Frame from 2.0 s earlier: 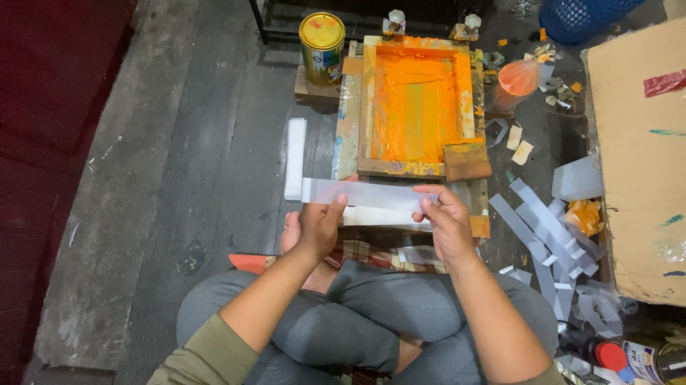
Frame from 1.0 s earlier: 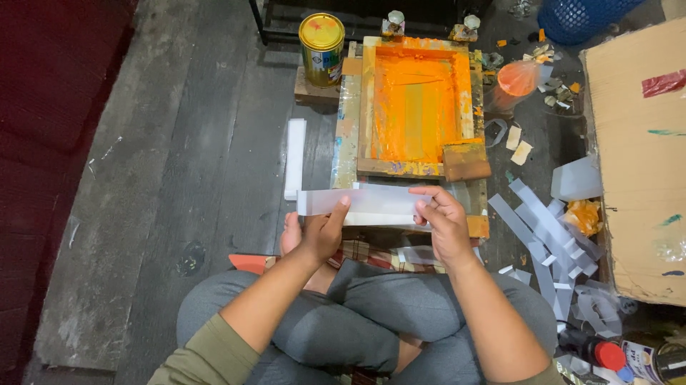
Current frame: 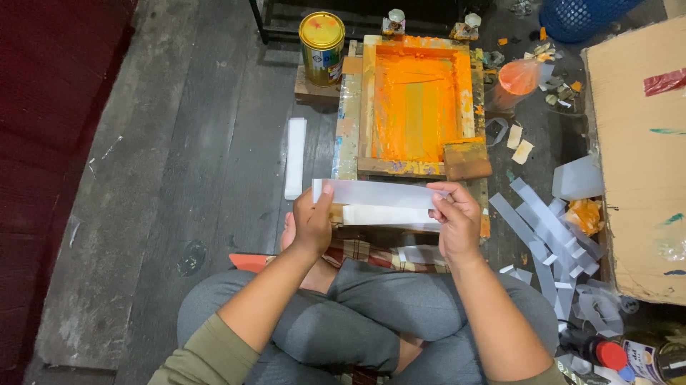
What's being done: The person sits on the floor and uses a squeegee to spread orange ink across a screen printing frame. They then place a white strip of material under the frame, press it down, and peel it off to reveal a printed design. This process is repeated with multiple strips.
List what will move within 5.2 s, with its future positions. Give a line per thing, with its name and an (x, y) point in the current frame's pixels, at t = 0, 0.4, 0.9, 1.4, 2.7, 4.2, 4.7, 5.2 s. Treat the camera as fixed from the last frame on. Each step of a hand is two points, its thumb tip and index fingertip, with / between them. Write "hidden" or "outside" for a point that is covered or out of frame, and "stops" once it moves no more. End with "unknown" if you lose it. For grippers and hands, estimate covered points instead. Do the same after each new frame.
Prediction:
translucent white strip: (379, 194) (384, 193) (385, 188) (389, 183) (397, 208) (383, 245) (390, 236) (394, 243)
left hand: (328, 186)/(332, 211) (327, 187)/(336, 202) (333, 179)/(337, 176) (336, 183)/(337, 169) (353, 232)/(356, 221) (328, 260)/(337, 263) (328, 251)/(333, 253) (335, 261)/(342, 260)
right hand: (436, 197)/(432, 185) (440, 196)/(436, 184) (439, 191)/(439, 179) (445, 182)/(451, 170) (451, 187)/(452, 182) (427, 221)/(424, 210) (423, 223)/(428, 208) (449, 217)/(442, 209)

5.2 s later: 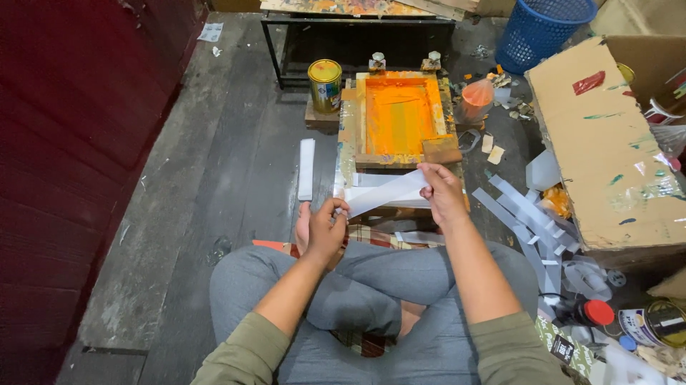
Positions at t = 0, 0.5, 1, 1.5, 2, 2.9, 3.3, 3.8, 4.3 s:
translucent white strip: (386, 192) (384, 188) (388, 183) (387, 164) (411, 143) (401, 142) stops
left hand: (342, 214)/(347, 211) (343, 212)/(349, 208) (352, 213)/(359, 210) (365, 210)/(371, 206) (393, 189)/(398, 188) (383, 188)/(392, 181) (385, 187)/(393, 177) (391, 185)/(397, 173) (395, 189)/(399, 173)
right hand: (423, 165)/(419, 164) (421, 163)/(419, 159) (421, 151)/(419, 145) (400, 126)/(396, 123) (419, 109)/(421, 100) (418, 106)/(419, 102) (416, 109)/(417, 104) (418, 106)/(418, 103) (417, 108)/(419, 109)

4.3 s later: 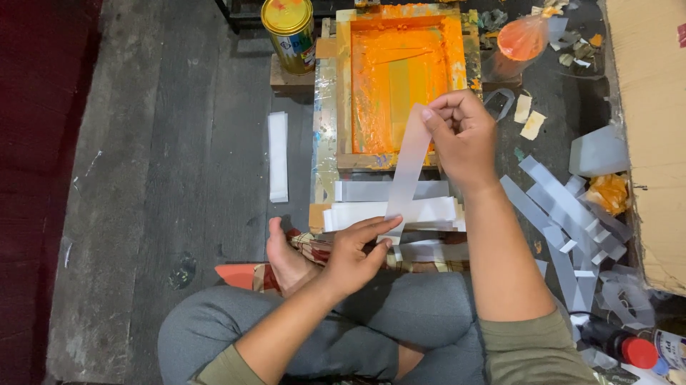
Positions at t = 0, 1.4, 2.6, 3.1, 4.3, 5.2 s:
translucent white strip: (407, 171) (391, 165) (228, 149) (260, 149) (272, 164) (272, 164)
left hand: (390, 238)/(397, 217) (380, 228)/(367, 223) (226, 184)/(231, 166) (264, 190)/(270, 180) (265, 194)/(244, 157) (343, 241)/(344, 228)
right hand: (428, 109)/(431, 110) (428, 109)/(436, 102) (220, 116)/(209, 105) (262, 115)/(256, 112) (341, 210)/(335, 151) (423, 233)/(416, 218)

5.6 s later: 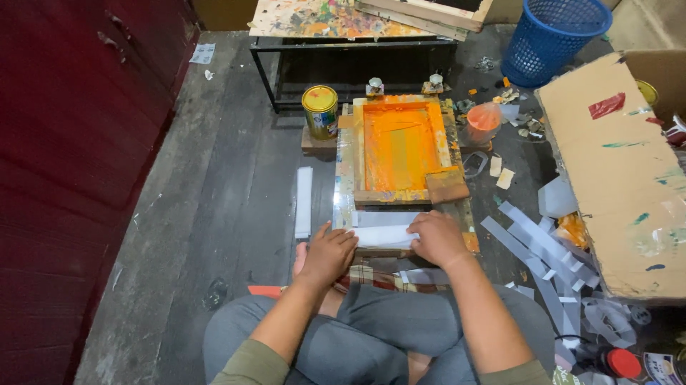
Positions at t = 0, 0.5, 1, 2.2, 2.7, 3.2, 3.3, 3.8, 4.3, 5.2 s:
translucent white strip: (386, 234) (386, 233) (388, 231) (402, 236) (392, 229) (369, 216) (364, 215) (360, 213) (345, 219) (324, 232)
left hand: (355, 245)/(357, 242) (353, 247)/(356, 244) (344, 225)/(343, 219) (370, 234)/(368, 231) (349, 223)/(350, 220) (327, 209)/(327, 211) (323, 209)/(325, 209) (321, 207)/(322, 205) (352, 217)/(356, 206) (378, 236)/(377, 236)
right hand: (414, 242)/(411, 236) (417, 242)/(414, 239) (412, 221)/(409, 213) (376, 237)/(370, 230) (394, 224)/(387, 217) (404, 217)/(399, 207) (406, 215)/(402, 204) (411, 214)/(406, 200) (399, 222)/(393, 209) (373, 244)/(364, 227)

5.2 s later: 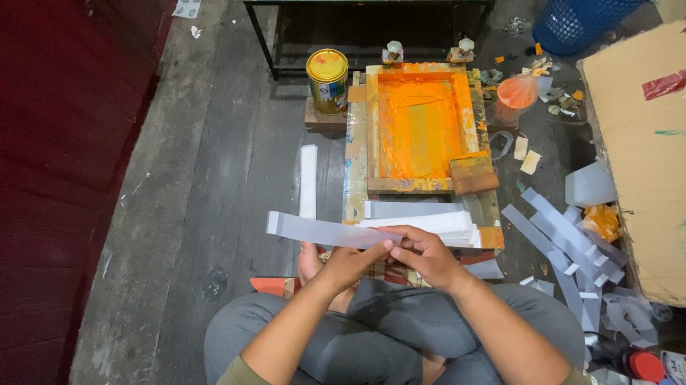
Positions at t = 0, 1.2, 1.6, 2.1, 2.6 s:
translucent white strip: (334, 234) (376, 213) (390, 207) stops
left hand: (400, 244)/(395, 240) (363, 212)/(352, 213) (337, 205)/(341, 207) stops
right hand: (392, 250)/(381, 228) (437, 218)/(431, 204) (449, 214)/(446, 199) (445, 212)/(443, 198) (454, 209)/(448, 199)

